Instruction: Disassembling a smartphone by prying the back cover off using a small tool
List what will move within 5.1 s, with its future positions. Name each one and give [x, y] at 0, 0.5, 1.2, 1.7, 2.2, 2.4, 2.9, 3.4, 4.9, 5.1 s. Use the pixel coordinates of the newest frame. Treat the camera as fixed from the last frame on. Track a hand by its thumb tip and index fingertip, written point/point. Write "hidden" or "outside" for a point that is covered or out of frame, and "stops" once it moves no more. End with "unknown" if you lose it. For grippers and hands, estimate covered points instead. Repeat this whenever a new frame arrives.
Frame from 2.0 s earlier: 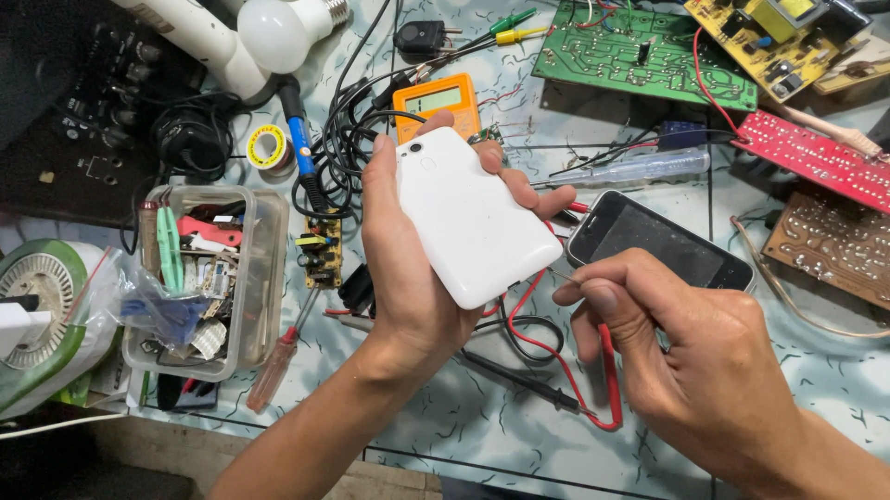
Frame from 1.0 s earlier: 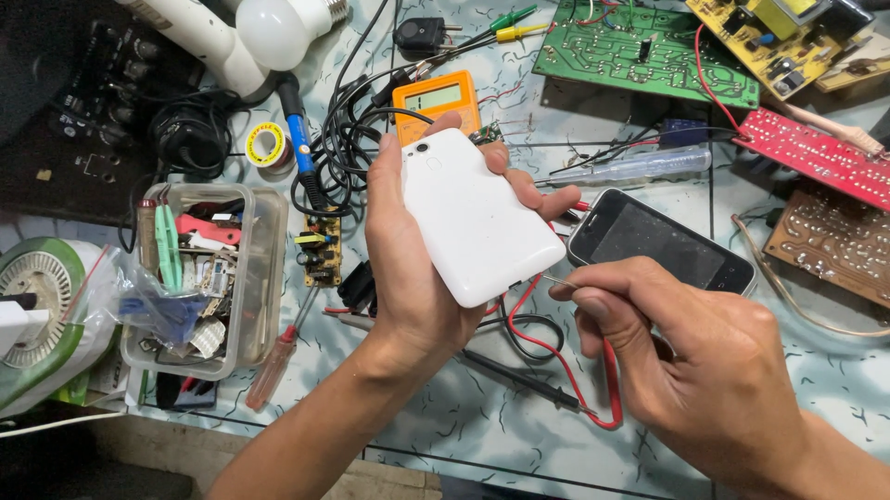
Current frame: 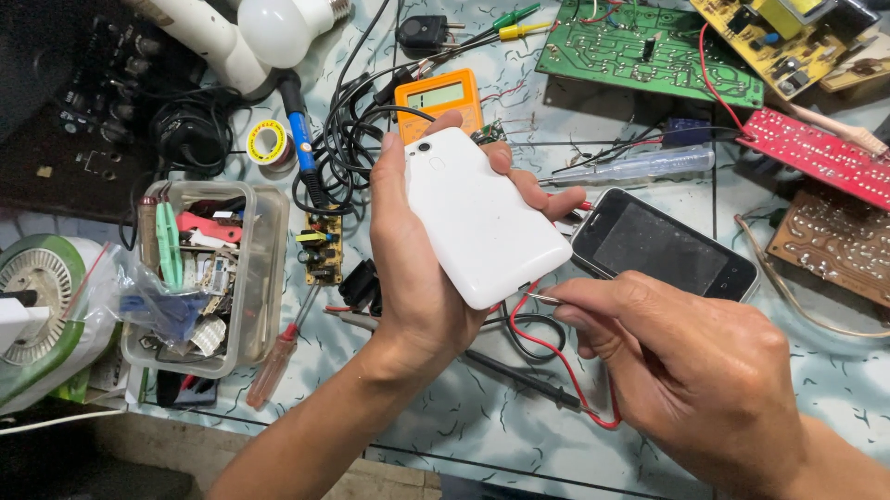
white smartphone: [483, 218] [484, 218] [488, 221] [494, 221] [492, 218] [485, 213] [479, 212] [478, 212] [501, 219] [495, 215]
white phone back cover: [483, 218] [484, 218] [488, 221] [494, 221] [492, 218] [485, 213] [479, 212] [478, 212] [501, 219] [495, 215]
small metal pry tool: [544, 297] [543, 294] [551, 299] [552, 308] [551, 296] [546, 289] [553, 283] [557, 284] [568, 298] [565, 284]
left hand: [396, 136]/[464, 123] [398, 137]/[465, 123] [397, 132]/[468, 117] [411, 122]/[481, 118] [410, 126]/[474, 122] [405, 127]/[470, 120] [394, 127]/[462, 121] [391, 125]/[459, 114] [426, 125]/[486, 116] [417, 126]/[480, 120]
right hand: [580, 316]/[560, 297] [579, 313]/[559, 295] [585, 313]/[565, 298] [587, 314]/[565, 349] [588, 318]/[573, 305] [599, 318]/[570, 287] [597, 298]/[574, 279] [594, 297]/[579, 285] [606, 307]/[580, 335] [602, 312]/[589, 306]

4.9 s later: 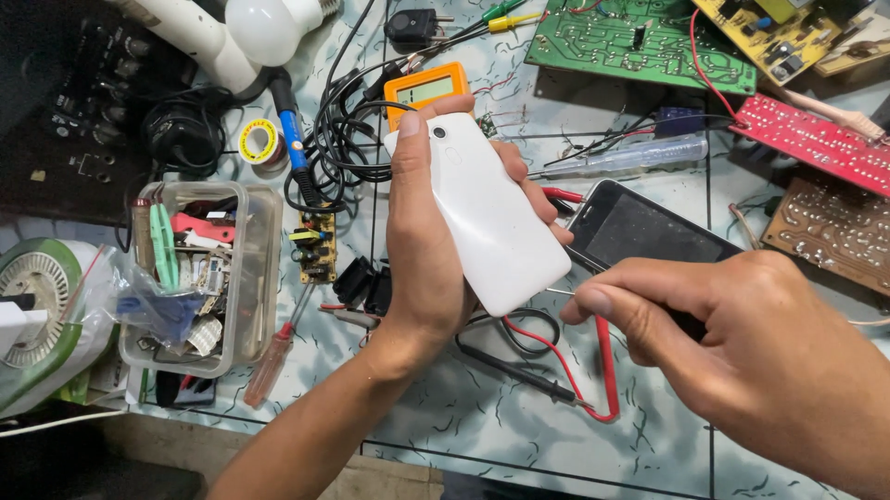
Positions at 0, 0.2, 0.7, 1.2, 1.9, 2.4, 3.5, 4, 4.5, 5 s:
white smartphone: [489, 214] [485, 210] [476, 211] [491, 216] [474, 207] [481, 214] [482, 218] [481, 220] [472, 216] [451, 221]
white phone back cover: [489, 214] [485, 210] [476, 211] [491, 216] [474, 207] [481, 214] [482, 218] [481, 220] [472, 216] [451, 221]
small metal pry tool: [560, 292] [556, 278] [546, 285] [554, 292] [549, 294] [526, 304] [523, 310] [527, 308] [527, 300] [517, 310]
left hand: [410, 119]/[473, 110] [403, 121]/[468, 114] [391, 122]/[452, 110] [416, 122]/[477, 116] [394, 119]/[457, 115] [395, 122]/[463, 115] [399, 135]/[459, 118] [392, 142]/[457, 119] [375, 141]/[441, 124] [350, 147]/[427, 131]
right hand: [598, 301]/[573, 329] [593, 305]/[581, 299] [617, 306]/[568, 293] [650, 305]/[583, 296] [586, 339]/[578, 303] [563, 350]/[558, 309] [552, 344]/[548, 314] [564, 345]/[553, 315] [552, 329]/[547, 313] [541, 333]/[532, 331]

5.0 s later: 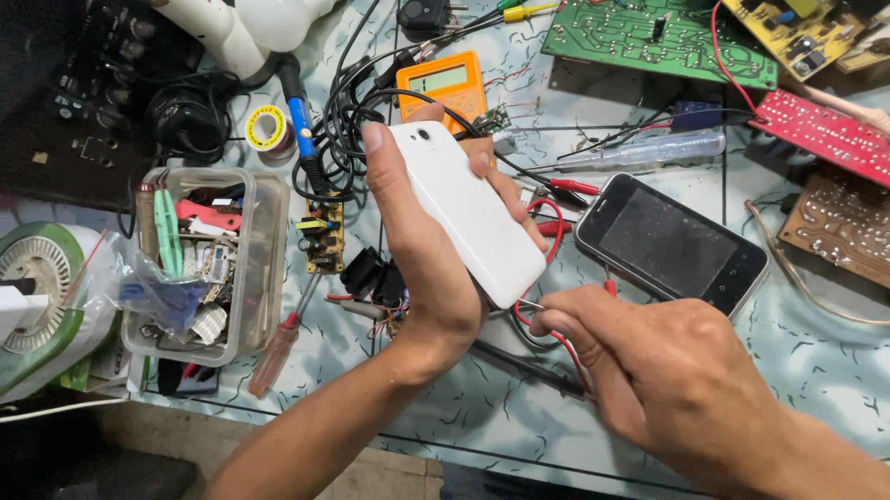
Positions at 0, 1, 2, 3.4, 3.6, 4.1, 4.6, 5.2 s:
white smartphone: [467, 212] [466, 201] [478, 190] [497, 185] [499, 183] [535, 161] [553, 167] [564, 166]
small metal pry tool: [531, 304] [550, 286] hidden [562, 270] [572, 258] [599, 228] [617, 219] [630, 217]
left hand: [367, 134]/[444, 120] [388, 126]/[417, 132] [538, 160]/[440, 100] [546, 148]/[463, 98] [548, 146]/[461, 96] [601, 185]/[470, 62] [618, 196]/[485, 63] [638, 245]/[512, 54]
right hand: [556, 328]/[546, 326] [582, 310]/[567, 306] [600, 280]/[580, 265] [624, 311]/[575, 271] [634, 273]/[576, 253] [656, 253]/[612, 225] [648, 237]/[630, 216] [660, 231]/[631, 229]

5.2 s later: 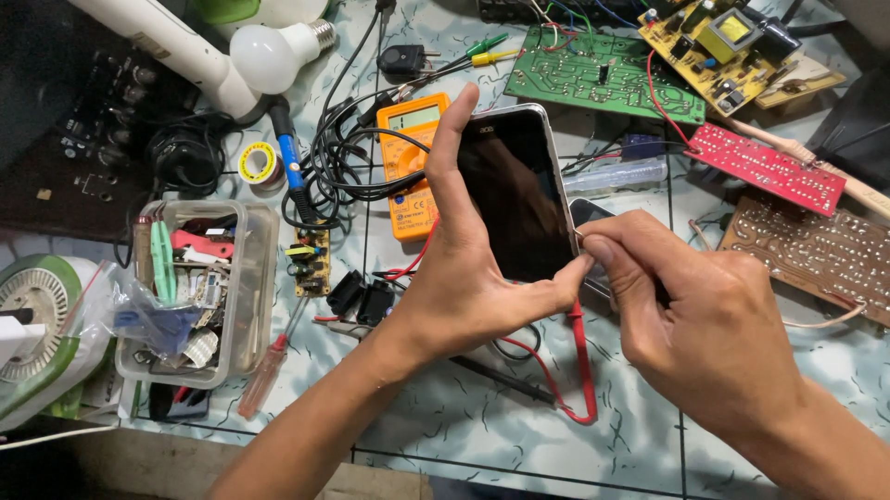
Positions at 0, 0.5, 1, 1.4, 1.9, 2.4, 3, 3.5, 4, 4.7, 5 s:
white smartphone: [516, 194] [509, 204] [519, 209] [524, 210] [523, 216] [525, 218] [527, 216] [541, 232] [546, 231] [552, 252] [547, 251]
left hand: [585, 261]/[466, 103] [575, 262]/[464, 112] [565, 263]/[483, 109] [572, 269]/[489, 99] [563, 276]/[490, 106] [565, 281]/[499, 109] [564, 281]/[498, 103] [570, 291]/[511, 129] [586, 302]/[525, 120] [585, 321]/[554, 126] [586, 321]/[548, 121]
right hand: [605, 249]/[582, 248] [588, 258]/[571, 252] [621, 267]/[576, 248] [604, 269]/[573, 232] [587, 264]/[569, 241] [606, 250]/[581, 242] [592, 260]/[574, 264] [594, 247]/[581, 243] [606, 236]/[592, 232] [612, 236]/[586, 253] [617, 239]/[590, 230]

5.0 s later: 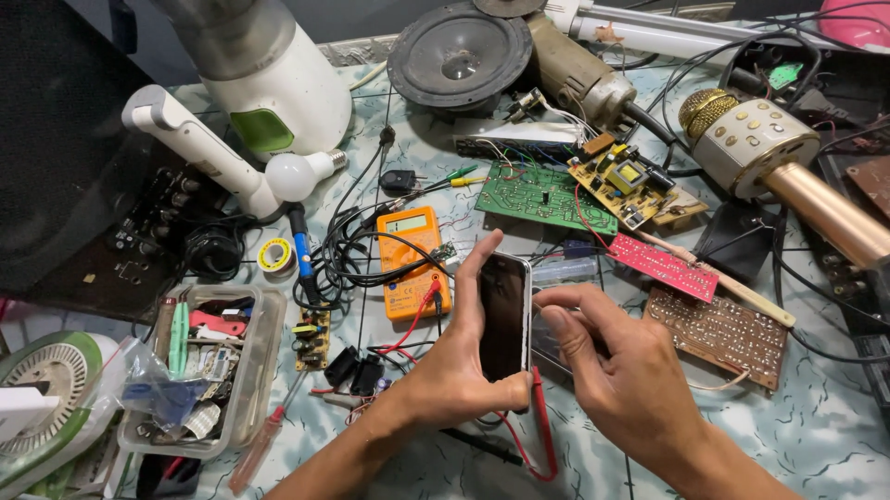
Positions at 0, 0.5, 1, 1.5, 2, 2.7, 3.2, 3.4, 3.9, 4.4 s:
white smartphone: [505, 325] [508, 327] [506, 320] [510, 320] [513, 320] [513, 321] [514, 316] [513, 317] [506, 312] [472, 292]
small metal pry tool: [535, 308] [541, 307] [537, 314] [541, 307] [546, 301] [548, 299] [549, 298] [551, 302] [542, 283] [539, 297]
left hand: [533, 377]/[502, 234] [535, 383]/[509, 237] [540, 378]/[500, 236] [529, 369]/[500, 239] [530, 372]/[504, 241] [536, 377]/[513, 244] [540, 377]/[500, 236] [538, 377]/[500, 238] [532, 366]/[494, 231] [500, 323]/[440, 217]
right hand: [555, 317]/[537, 311] [558, 315]/[544, 311] [552, 323]/[550, 327] [565, 325]/[555, 317] [559, 311]/[557, 310] [570, 308]/[552, 300] [557, 319]/[549, 344] [557, 324]/[555, 352] [598, 316]/[554, 282] [509, 351]/[501, 342]

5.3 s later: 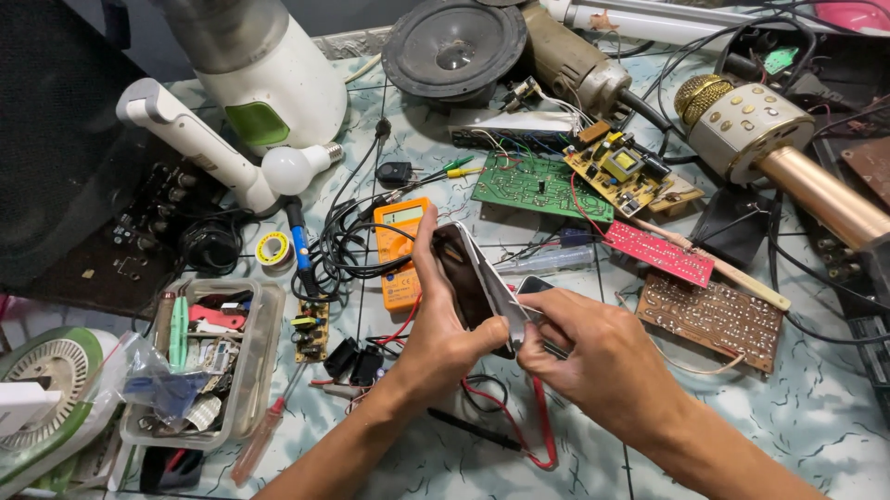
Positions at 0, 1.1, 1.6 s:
white phone back cover: [495, 287] [472, 281] [503, 265]
small metal pry tool: [530, 310] [518, 324] hidden
left hand: [507, 318]/[436, 207] [476, 304]/[431, 206] [496, 287]/[458, 215]
right hand: [529, 335]/[515, 309] [514, 331]/[510, 289] [541, 313]/[554, 276]

